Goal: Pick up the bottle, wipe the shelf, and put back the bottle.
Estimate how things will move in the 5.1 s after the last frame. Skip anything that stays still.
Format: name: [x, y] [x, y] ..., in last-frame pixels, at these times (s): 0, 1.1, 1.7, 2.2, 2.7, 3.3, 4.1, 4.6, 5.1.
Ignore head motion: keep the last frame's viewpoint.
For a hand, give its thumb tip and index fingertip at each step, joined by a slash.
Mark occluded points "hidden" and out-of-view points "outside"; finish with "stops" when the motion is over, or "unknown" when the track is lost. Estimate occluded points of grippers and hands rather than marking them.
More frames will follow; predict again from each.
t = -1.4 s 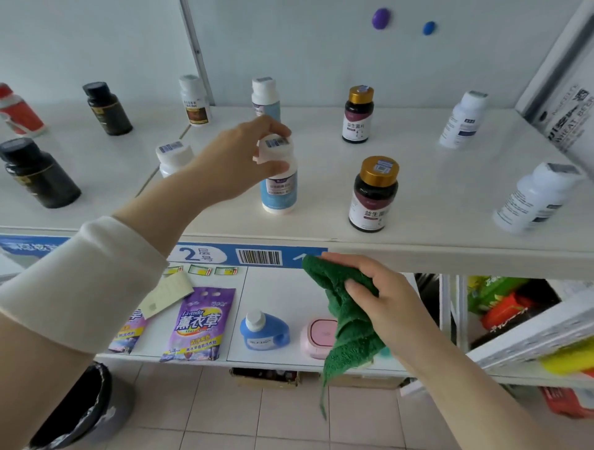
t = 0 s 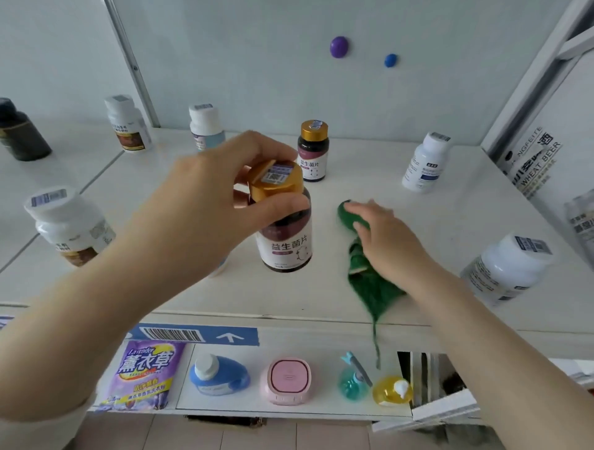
green rag: [369, 269] [471, 411] [532, 274] [529, 303] [564, 397] [505, 318] [460, 296] outside outside
dark bottle with gold cap: [282, 221] [339, 254] [347, 257] stops
white bottle with navy stripe: [504, 271] [504, 271] [501, 270] [478, 193] [488, 195] [469, 198] [434, 186] [511, 258] [508, 263]
left hand: [322, 205]/[312, 157] [370, 242]/[366, 201] [575, 272]/[533, 218] [545, 157]/[534, 126] [580, 160]/[547, 128] [547, 169]/[529, 139] [515, 154]/[502, 119] outside/[573, 214] outside/[586, 294]
right hand: [358, 217]/[343, 198] [459, 359]/[419, 321] [545, 225]/[526, 205] [480, 271]/[453, 255] [515, 372]/[489, 372] [475, 271]/[451, 246] [426, 255]/[403, 234] [562, 414]/[545, 395] outside/[548, 395]

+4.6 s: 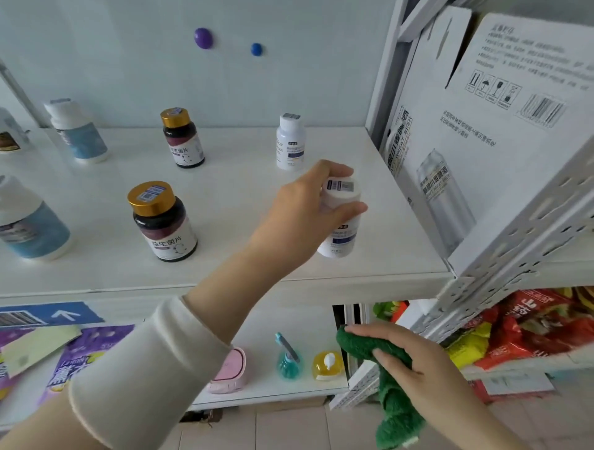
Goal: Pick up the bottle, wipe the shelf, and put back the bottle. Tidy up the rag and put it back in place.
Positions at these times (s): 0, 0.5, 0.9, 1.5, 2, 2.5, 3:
green rag: [390, 385] [381, 400] outside outside outside outside outside
left hand: [363, 200]/[353, 170] [351, 277]/[333, 233] [212, 441]/outside outside outside outside unknown
right hand: [370, 345]/[343, 329] [377, 361]/[358, 330] [227, 435]/[222, 432] outside outside outside outside

